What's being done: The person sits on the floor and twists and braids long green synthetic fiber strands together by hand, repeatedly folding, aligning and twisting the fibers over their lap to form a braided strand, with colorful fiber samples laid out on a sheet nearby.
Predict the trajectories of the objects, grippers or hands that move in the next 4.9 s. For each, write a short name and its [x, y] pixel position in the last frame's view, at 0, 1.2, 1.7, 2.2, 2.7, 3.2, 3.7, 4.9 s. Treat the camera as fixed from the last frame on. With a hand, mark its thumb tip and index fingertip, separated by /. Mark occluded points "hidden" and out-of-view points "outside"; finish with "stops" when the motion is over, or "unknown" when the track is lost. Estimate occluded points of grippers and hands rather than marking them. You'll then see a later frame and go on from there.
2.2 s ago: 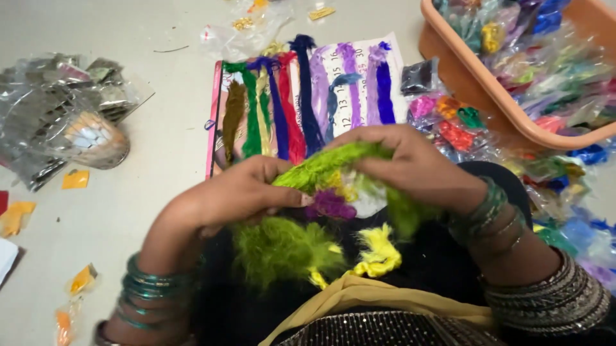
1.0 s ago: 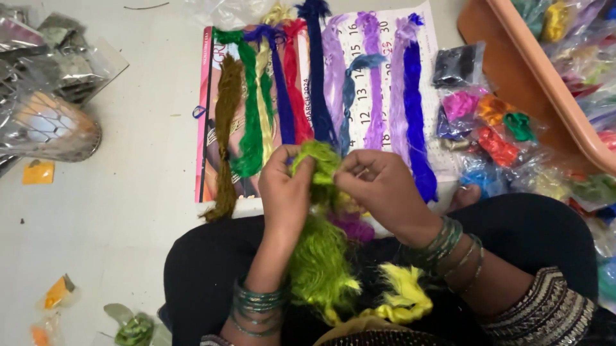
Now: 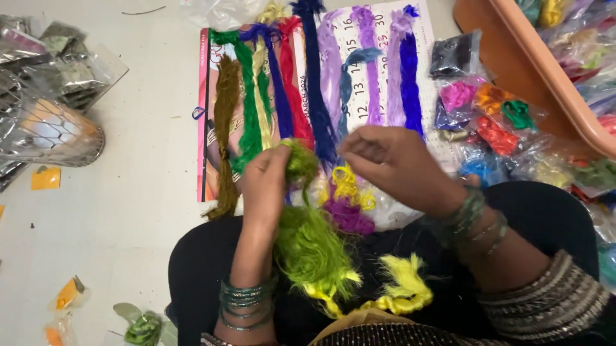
lime green fiber bundle: [302, 187] [313, 184] [312, 168] [322, 200] [328, 197] [321, 194] [306, 204] [323, 196]
left hand: [283, 145]/[299, 158] [300, 149]/[309, 164] [293, 151]/[303, 158] [291, 150]/[304, 165] [303, 148]/[306, 162] [307, 160]/[322, 141] [282, 148]/[293, 147] [312, 160]/[334, 145]
right hand: [345, 161]/[339, 152] [320, 186]/[311, 152] [367, 134]/[352, 130] [350, 159]/[339, 158] [349, 140]/[339, 133] [344, 154]/[330, 142] [341, 227]/[329, 226] [335, 166]/[322, 149]

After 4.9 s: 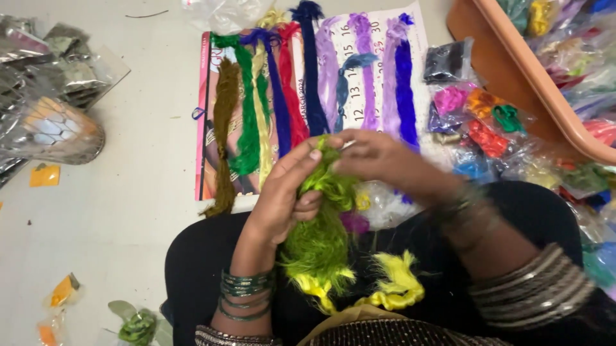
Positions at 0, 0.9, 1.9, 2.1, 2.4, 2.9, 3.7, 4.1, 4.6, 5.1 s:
lime green fiber bundle: [325, 192] [318, 184] [324, 206] [327, 202] [324, 206] [377, 177] [459, 215] [487, 222] [481, 203] [481, 199]
left hand: [316, 156]/[337, 143] [300, 144]/[316, 152] [318, 156]/[315, 156] [318, 154]/[314, 157] [314, 155]/[318, 157] [361, 152]/[367, 164] [469, 182]/[463, 204] [493, 180]/[477, 203] [491, 167]/[485, 176] [405, 219]/[415, 223]
right hand: [337, 163]/[325, 148] [336, 158]/[328, 132] [322, 164]/[305, 143] [349, 147]/[335, 148] [370, 136]/[367, 108] [457, 150]/[426, 144] [482, 229]/[457, 218] outside [481, 213]/[467, 146] [601, 195]/[554, 192]

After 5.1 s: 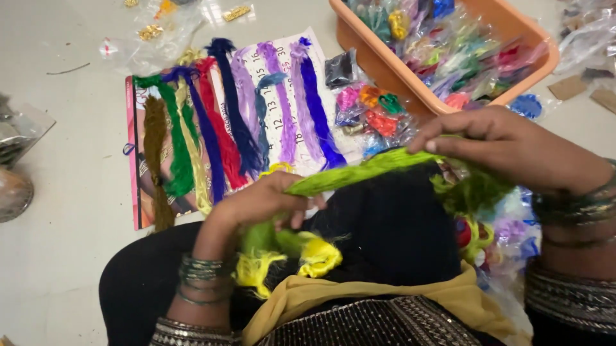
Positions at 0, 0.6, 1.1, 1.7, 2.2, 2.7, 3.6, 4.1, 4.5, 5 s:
lime green fiber bundle: [361, 172] [406, 174] [374, 164] [399, 164] [394, 176] [399, 188] [397, 206] [400, 211] [399, 202] [395, 192]
left hand: [309, 206]/[321, 208] [395, 194]/[405, 154] [288, 170]/[291, 154] [358, 165]/[370, 143] [252, 208]/[247, 205] [359, 196]/[358, 161] [341, 192]/[375, 180] [373, 223]/[380, 218] [363, 189]/[366, 184] [387, 200]/[374, 194]
right hand: [434, 147]/[410, 153] [434, 162]/[414, 166] [431, 159]/[410, 160] [445, 168]/[425, 167] [429, 171]/[415, 168] [433, 190]/[423, 188] [430, 214]/[422, 218] [424, 221]/[411, 215] [433, 212]/[419, 201] [424, 217]/[415, 191]

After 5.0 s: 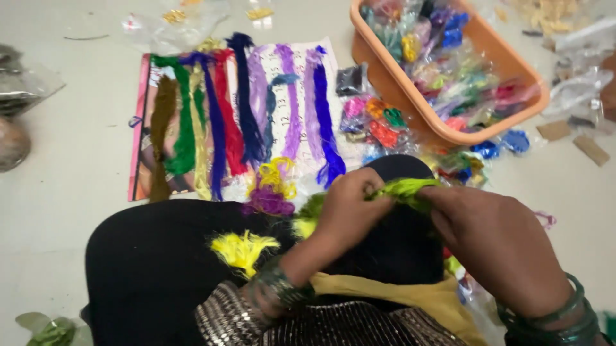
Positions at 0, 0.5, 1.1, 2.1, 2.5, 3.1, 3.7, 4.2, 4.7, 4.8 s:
lime green fiber bundle: [399, 190] [311, 174] [257, 186] [251, 158] [257, 162] [277, 150] [289, 163] [271, 165] [285, 168] [280, 172]
left hand: [389, 199]/[377, 192] [293, 196]/[281, 148] [238, 201]/[237, 166] [257, 179]/[233, 165] [245, 167]/[236, 165] [255, 163]/[249, 157] [207, 143]/[211, 127] [267, 188]/[258, 153] [266, 174]/[267, 180] [282, 185]/[270, 191]
right hand: [426, 213]/[420, 190] [352, 181]/[345, 162] [269, 152]/[261, 141] [262, 165]/[252, 154] [266, 145]/[260, 130] [281, 152]/[276, 136] [301, 127]/[299, 121] [274, 145]/[272, 128] [299, 143]/[299, 134] [281, 159]/[278, 144]

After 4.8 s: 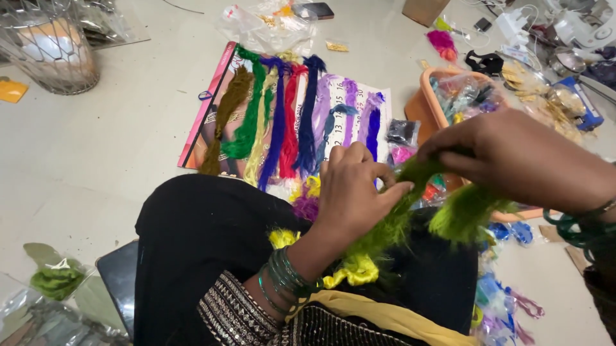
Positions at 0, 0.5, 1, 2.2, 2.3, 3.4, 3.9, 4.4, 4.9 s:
lime green fiber bundle: [416, 175] [409, 171] [397, 174] [414, 186] [409, 174] [425, 175] [442, 179] [439, 168] [438, 212]
left hand: [410, 186]/[390, 189] [391, 170]/[381, 174] [403, 200]/[377, 152] [368, 167]/[371, 138] [380, 196]/[386, 167] [404, 197]/[418, 179] [333, 205]/[332, 190] [450, 193]/[457, 141] [415, 224]/[413, 234]
right hand: [435, 164]/[424, 153] [437, 161]/[424, 148] [421, 175]/[403, 162] [430, 168]/[414, 166] [435, 153]/[416, 155] [455, 148]/[437, 145] [489, 145]/[476, 141] [457, 150]/[443, 142] [494, 234]/[482, 228]

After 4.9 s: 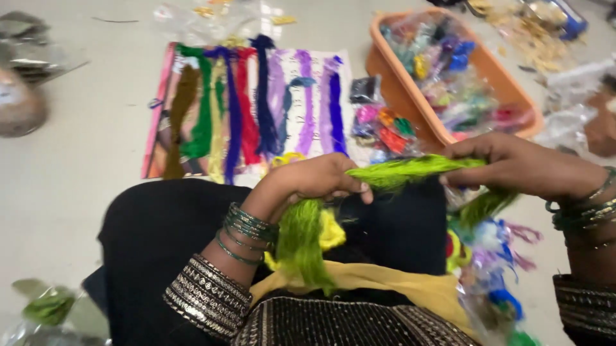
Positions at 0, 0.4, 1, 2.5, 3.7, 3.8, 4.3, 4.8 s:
lime green fiber bundle: [390, 173] [387, 187] [397, 174] [385, 202] [291, 140] [291, 135] [282, 130] [271, 161]
left hand: [365, 191]/[366, 202] [379, 198]/[377, 207] [365, 185]/[364, 191] [367, 214]/[368, 214] [309, 165]/[280, 113] [317, 147]/[294, 110] [272, 131]/[272, 143] [271, 126]/[273, 143]
right hand: [449, 181]/[441, 176] [516, 184]/[516, 167] [462, 176]/[443, 177] [413, 194]/[387, 205] [315, 102]/[293, 95] [314, 100]/[293, 94] [342, 92]/[328, 90] [298, 120]/[285, 106]

